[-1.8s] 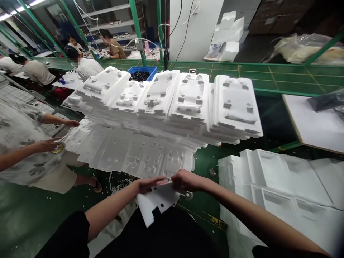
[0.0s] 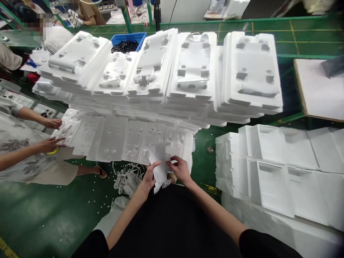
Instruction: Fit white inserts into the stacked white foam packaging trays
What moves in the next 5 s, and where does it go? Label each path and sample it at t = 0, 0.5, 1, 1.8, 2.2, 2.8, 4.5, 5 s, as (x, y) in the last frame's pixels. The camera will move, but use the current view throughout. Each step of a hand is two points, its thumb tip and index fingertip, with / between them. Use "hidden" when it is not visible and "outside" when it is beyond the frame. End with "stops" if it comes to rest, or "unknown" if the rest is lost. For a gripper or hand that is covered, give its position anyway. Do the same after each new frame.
bunch of white die-cut inserts: (159, 169) (157, 172) (146, 174) (148, 176) (148, 175) (148, 175) hidden hidden
white foam tray: (176, 146) (176, 146) (176, 146) (176, 146) (176, 146) (176, 146) (201, 158) (202, 111)
left hand: (161, 161)/(162, 160) (153, 161)/(159, 159) (145, 164)/(148, 161) (147, 165)/(151, 163) stops
right hand: (167, 161)/(169, 162) (166, 163)/(166, 164) (177, 148)/(178, 149) (179, 150)/(180, 151) (180, 150)/(180, 151) (180, 150)/(180, 151) (225, 172)/(215, 157) unknown

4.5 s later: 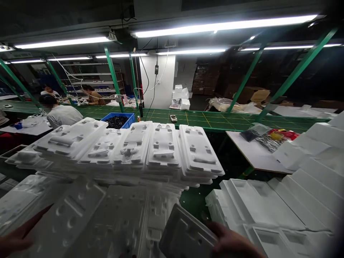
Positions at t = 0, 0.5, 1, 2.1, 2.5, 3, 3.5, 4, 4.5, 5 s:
white foam tray: (185, 237) (176, 178) (169, 138) (152, 140) stops
white foam tray: hidden hidden (121, 237) (101, 220) (148, 226) (145, 226) stops
white die-cut insert sheet: hidden hidden hidden hidden hidden hidden hidden (85, 236) (100, 217) (107, 218)

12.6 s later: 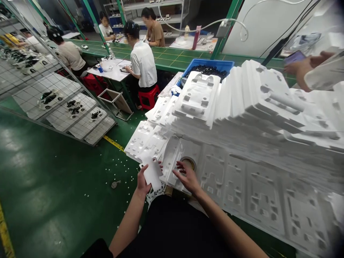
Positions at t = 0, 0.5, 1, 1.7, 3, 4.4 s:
bunch of white die-cut inserts: (153, 174) (171, 193) (163, 185) (130, 147) (139, 138) (140, 139)
left hand: (150, 164)/(156, 161) (172, 186)/(176, 184) (161, 178)/(162, 175) (127, 149)/(128, 147) (137, 134)/(136, 134) (137, 136)/(135, 135)
right hand: (174, 170)/(177, 161) (178, 187)/(177, 183) (172, 174)/(170, 174) (137, 146)/(144, 141) (145, 135)/(144, 135) unknown

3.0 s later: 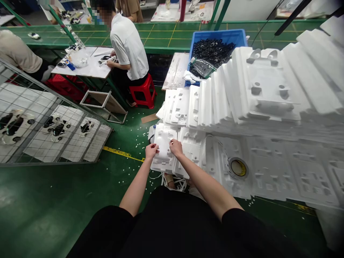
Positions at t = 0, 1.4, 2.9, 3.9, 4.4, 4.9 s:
bunch of white die-cut inserts: (164, 148) (165, 149) (164, 147) (161, 151) (191, 123) (276, 77)
white foam tray: (164, 147) (164, 147) (164, 147) (161, 152) (183, 125) (262, 80)
left hand: (160, 145)/(157, 145) (160, 147)/(157, 146) (158, 147)/(157, 145) (161, 144)/(156, 142) (184, 99)/(167, 96) (281, 58)/(255, 58)

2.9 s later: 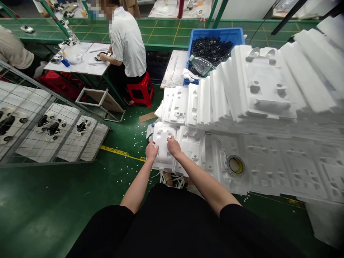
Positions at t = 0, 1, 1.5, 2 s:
bunch of white die-cut inserts: (163, 145) (160, 150) (192, 121) (275, 76)
white foam tray: (163, 144) (161, 151) (191, 124) (273, 78)
left hand: (157, 146)/(156, 144) (161, 142)/(156, 141) (186, 96)/(168, 93) (280, 56)/(255, 56)
right hand: (170, 143)/(167, 142) (161, 151)/(164, 144) (251, 155)/(220, 141) (260, 173)/(249, 171)

